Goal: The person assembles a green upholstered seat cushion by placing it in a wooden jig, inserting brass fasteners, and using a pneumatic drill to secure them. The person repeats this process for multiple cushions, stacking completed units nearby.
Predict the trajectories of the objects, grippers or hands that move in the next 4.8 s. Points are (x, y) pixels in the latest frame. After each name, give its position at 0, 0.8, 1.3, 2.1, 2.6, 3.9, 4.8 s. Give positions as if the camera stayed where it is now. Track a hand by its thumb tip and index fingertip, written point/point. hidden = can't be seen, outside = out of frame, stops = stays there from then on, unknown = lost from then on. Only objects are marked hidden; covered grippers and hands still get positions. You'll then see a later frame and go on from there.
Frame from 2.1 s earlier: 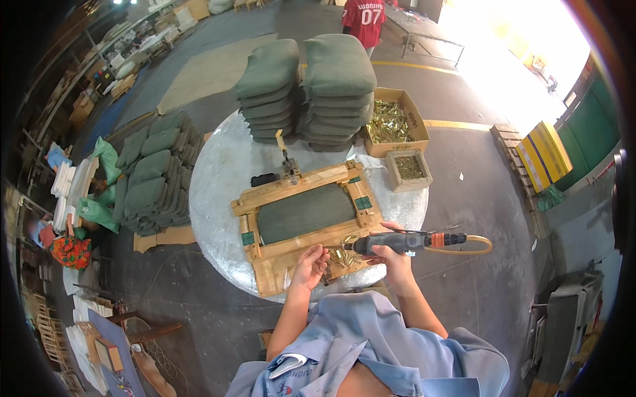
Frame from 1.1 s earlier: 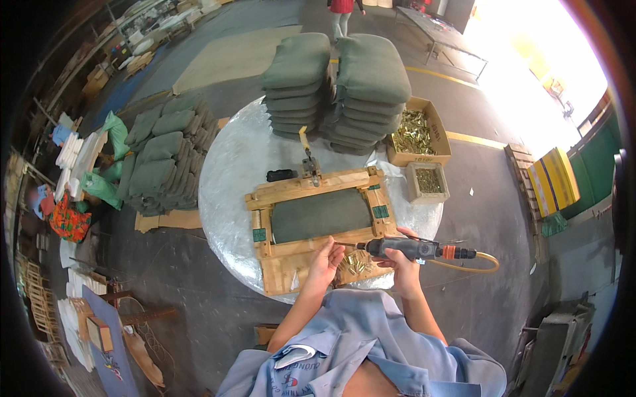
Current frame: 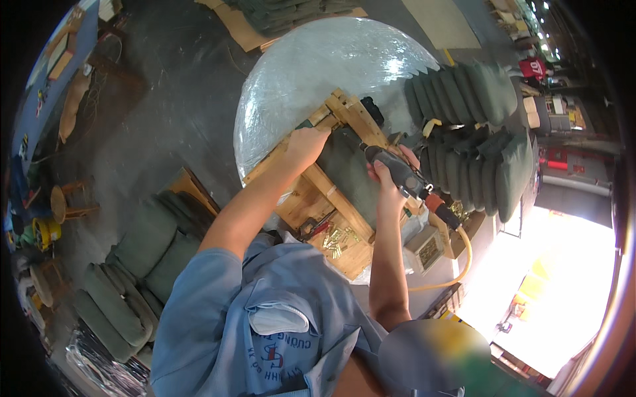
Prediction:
pneumatic drill with yellow air hose: (405, 179) (396, 152) (399, 147) (397, 144) (397, 143) (418, 206) (393, 255)
left hand: (319, 140)/(326, 132) (324, 145)/(327, 137) (322, 146)/(324, 142) (323, 145)/(329, 136) (323, 145)/(330, 136) (275, 137)/(297, 135) (286, 174)/(302, 183)
right hand: (378, 163)/(401, 150) (364, 140)/(384, 124) (366, 138)/(385, 122) (364, 135)/(383, 121) (364, 134)/(383, 121) (395, 193)/(419, 176) (366, 247)/(394, 219)

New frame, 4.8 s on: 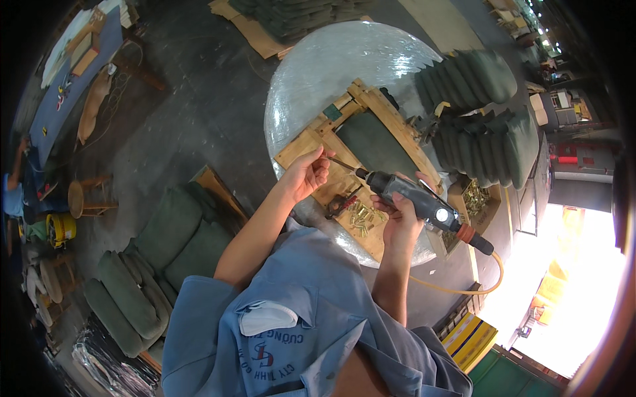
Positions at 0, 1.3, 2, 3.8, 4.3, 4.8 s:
pneumatic drill with yellow air hose: (421, 204) (433, 197) (430, 110) (416, 101) (411, 96) (409, 95)
left hand: (316, 146)/(330, 155) (351, 149)/(352, 148) (347, 124)/(330, 109) stops
right hand: (397, 196)/(418, 173) (417, 188)/(434, 175) (401, 105)/(416, 93) (385, 101)/(399, 87) (381, 98)/(393, 84) (379, 97)/(392, 83)

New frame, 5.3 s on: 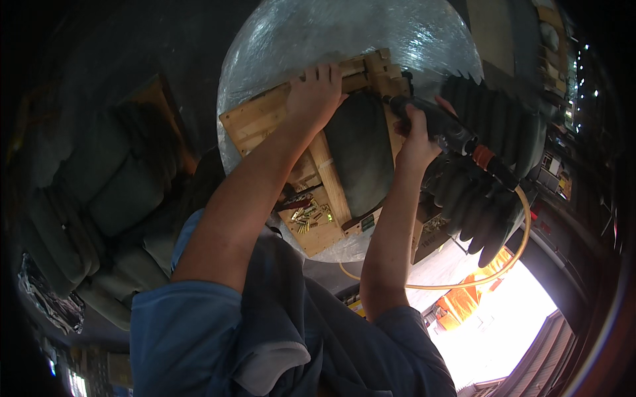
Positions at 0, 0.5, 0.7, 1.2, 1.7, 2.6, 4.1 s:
pneumatic drill with yellow air hose: (447, 129) (444, 103) (445, 114) (453, 105) (444, 138) (333, 306) (326, 321)
left hand: (344, 94)/(330, 66) (343, 93)/(329, 66) (344, 94)/(330, 66) (341, 96)/(328, 66) (345, 91)/(332, 62) (338, 81)/(324, 48) (322, 340)/(341, 342)
right hand: (409, 106)/(437, 97) (402, 102)/(415, 72) (404, 111)/(417, 80) (408, 103)/(418, 73) (402, 125)/(434, 94) (318, 294)/(340, 285) (326, 312)/(336, 302)

